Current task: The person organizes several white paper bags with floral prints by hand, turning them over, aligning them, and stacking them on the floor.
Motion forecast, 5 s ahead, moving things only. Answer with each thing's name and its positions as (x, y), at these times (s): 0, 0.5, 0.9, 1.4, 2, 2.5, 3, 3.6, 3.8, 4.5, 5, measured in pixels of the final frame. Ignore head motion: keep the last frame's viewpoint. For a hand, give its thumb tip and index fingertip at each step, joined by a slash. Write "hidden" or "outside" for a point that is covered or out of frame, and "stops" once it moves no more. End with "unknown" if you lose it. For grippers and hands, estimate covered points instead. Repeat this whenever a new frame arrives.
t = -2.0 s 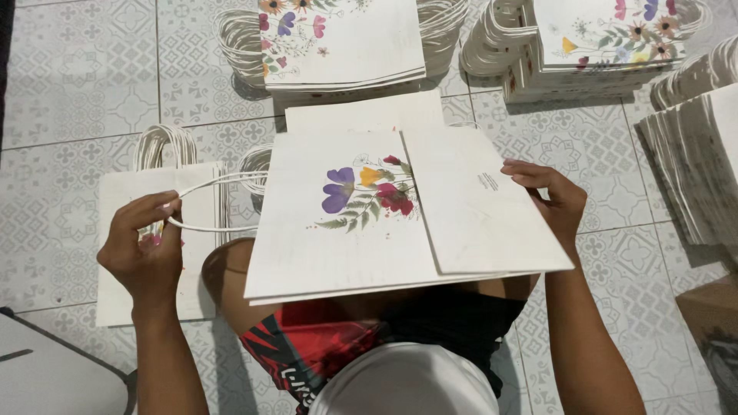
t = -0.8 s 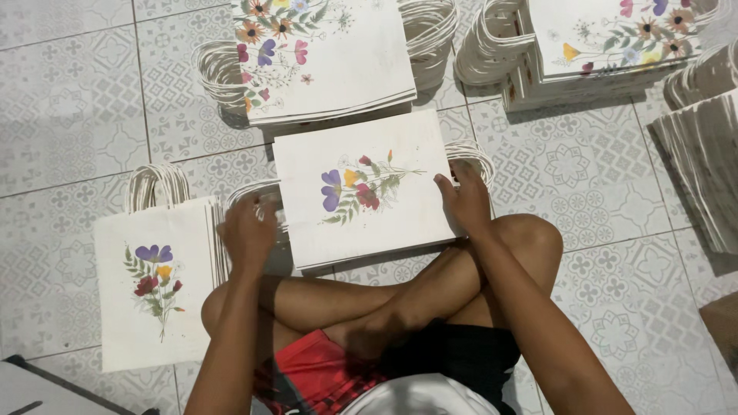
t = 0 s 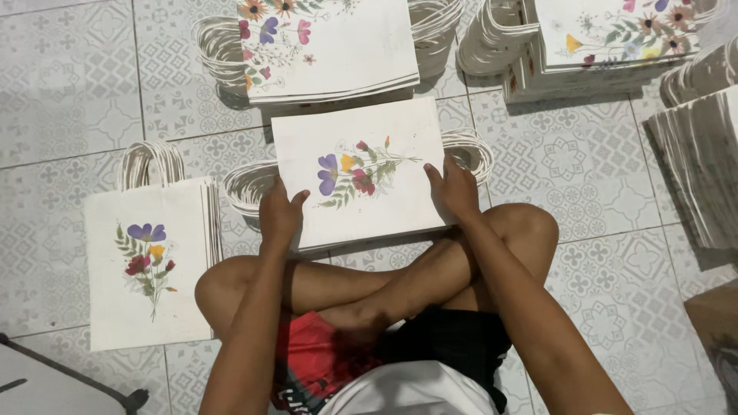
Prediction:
white paper bag with bouquet print: (361, 172) (362, 176) (363, 176) (373, 175) (372, 179) (372, 180) (373, 181) (375, 182) (372, 179) stops
left hand: (309, 187)/(281, 176) (337, 200)/(325, 172) (445, 233)/(454, 201) (447, 227)/(456, 204) (447, 224)/(450, 216) (449, 220)/(453, 214) (447, 217)/(450, 210) (454, 229)/(457, 212) (446, 227)/(451, 215) (445, 223)/(448, 212) (444, 223)/(445, 213)
right hand: (424, 166)/(443, 159) (455, 182)/(462, 169) (460, 205)/(459, 195) (455, 201)/(452, 199) (454, 208)/(452, 199) (450, 215)/(448, 200) (459, 211)/(456, 199) (465, 209)/(462, 185) (462, 211)/(460, 183) (460, 209)/(462, 182) (457, 210)/(457, 190)

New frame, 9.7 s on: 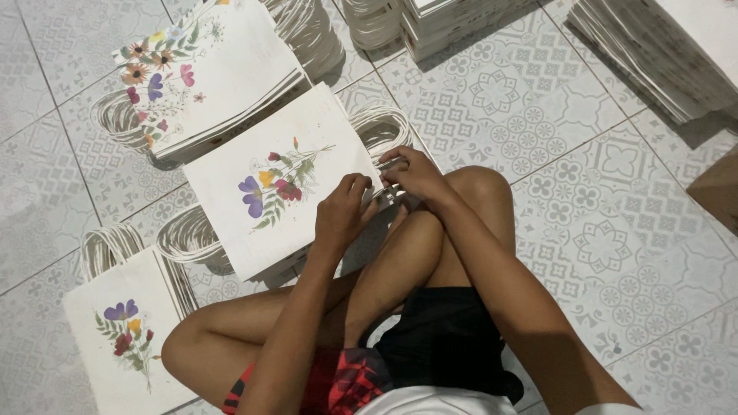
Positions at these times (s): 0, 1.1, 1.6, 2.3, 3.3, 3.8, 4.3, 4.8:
left hand: (372, 200)/(368, 186) (373, 198)/(366, 178) (371, 197)/(368, 179) (363, 196)/(354, 175) (366, 199)/(361, 179) (366, 197)/(359, 182) (360, 194)/(348, 175) (358, 192)/(345, 175)

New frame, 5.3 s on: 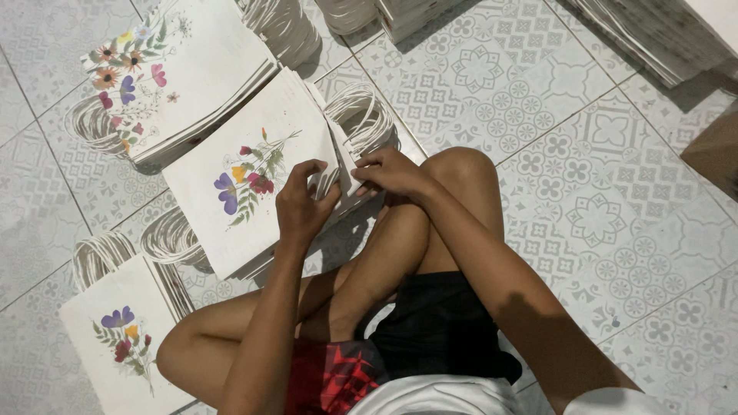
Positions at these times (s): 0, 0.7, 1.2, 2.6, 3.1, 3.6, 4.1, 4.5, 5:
white paper bag with bouquet print: (250, 173) (249, 177) (252, 178) (239, 193) (237, 194) (255, 183) (260, 175) (268, 166) (278, 157)
stack of bouquet-print paper bags: (258, 179) (256, 183) (256, 184) (243, 199) (240, 201) (260, 188) (264, 180) (272, 170) (282, 160)
left hand: (335, 185)/(317, 168) (337, 186)/(328, 172) (292, 185)/(278, 179) (192, 248)/(171, 265) (189, 252)/(150, 258) (219, 241)/(178, 264) (214, 244)/(168, 266) (215, 247)/(174, 252) (211, 249)/(166, 259)
right hand: (350, 174)/(351, 168) (364, 176)/(363, 171) (343, 126)/(347, 123) (315, 142)/(350, 143) (329, 134)/(361, 144) (334, 99)/(344, 90) (374, 97)/(387, 115) (379, 101)/(394, 100) (376, 74)/(382, 88)

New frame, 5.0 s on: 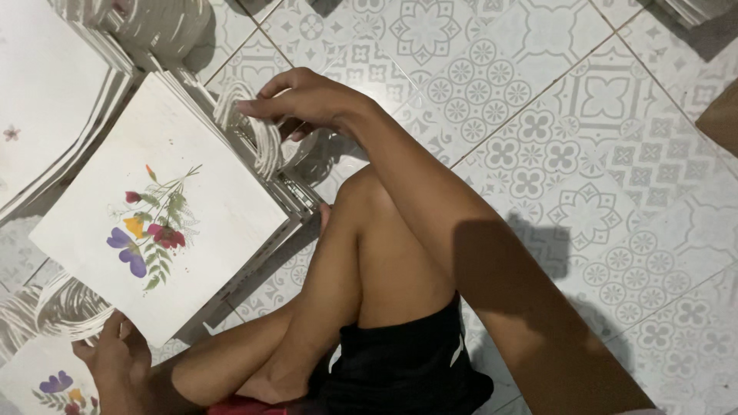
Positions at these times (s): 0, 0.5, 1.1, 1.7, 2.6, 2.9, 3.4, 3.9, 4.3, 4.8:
white paper bag with bouquet print: (159, 212) (169, 213) (158, 225) (163, 227) (155, 231) (168, 224) (172, 227) (175, 223) (171, 226) (179, 227)
stack of bouquet-print paper bags: (167, 214) (177, 218) (166, 229) (171, 231) (168, 233) (178, 229) (180, 231) stops
left hand: (125, 313)/(76, 332) (126, 310)/(90, 335) (115, 313)/(83, 324) (113, 316)/(78, 325) (118, 317)/(75, 322) (118, 316)/(74, 323) (122, 319)/(76, 326) (124, 315)/(76, 325) (125, 316)/(80, 326) (79, 325)/(61, 337)
right hand: (235, 107)/(260, 117) (256, 102)/(279, 94) (264, 117)/(279, 112) (269, 112)/(285, 109) (178, 159)/(204, 137) (226, 142)/(243, 124) (245, 127)/(261, 116) (246, 133)/(263, 113) (246, 130)/(265, 112) (273, 134)/(289, 102)

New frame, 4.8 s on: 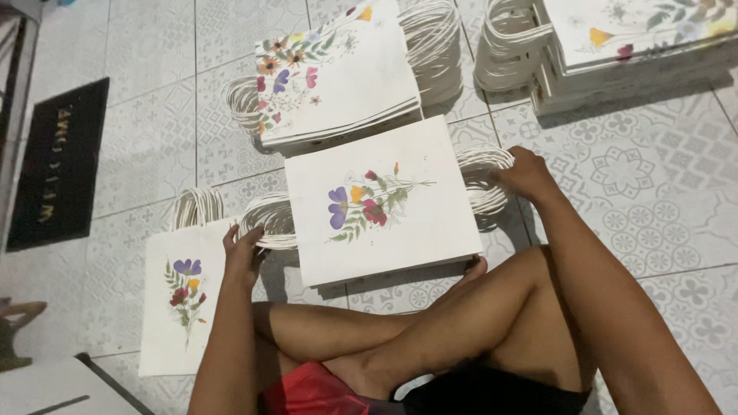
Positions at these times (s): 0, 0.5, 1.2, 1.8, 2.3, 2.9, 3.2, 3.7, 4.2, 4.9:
white paper bag with bouquet print: (381, 199) (355, 215) (379, 206) (392, 209) (361, 202) (355, 210) (359, 207) (340, 212) stops
stack of bouquet-print paper bags: (382, 204) (362, 218) (381, 211) (392, 212) (362, 206) (358, 213) (361, 212) (341, 218) stops
white paper bag with bouquet print: (188, 296) (188, 296) (188, 296) (188, 296) (188, 296) (188, 296) (188, 296) (188, 296) (186, 303) (124, 309)
left hand: (262, 226)/(235, 228) (242, 248)/(236, 237) (262, 231)/(257, 222) (276, 238)/(274, 231) (265, 197)/(269, 223) (295, 193)/(285, 216) (297, 195)/(288, 210) (161, 323)/(160, 324) (157, 369)/(162, 377) (77, 388)/(65, 389)
right hand: (487, 174)/(503, 160) (489, 191)/(505, 178) (470, 172)/(493, 175) (486, 187)/(496, 178) (434, 160)/(458, 185) (394, 169)/(441, 193) (397, 176)/(443, 196) (284, 191)/(300, 183) (200, 248)/(198, 222) (177, 241)/(186, 229)

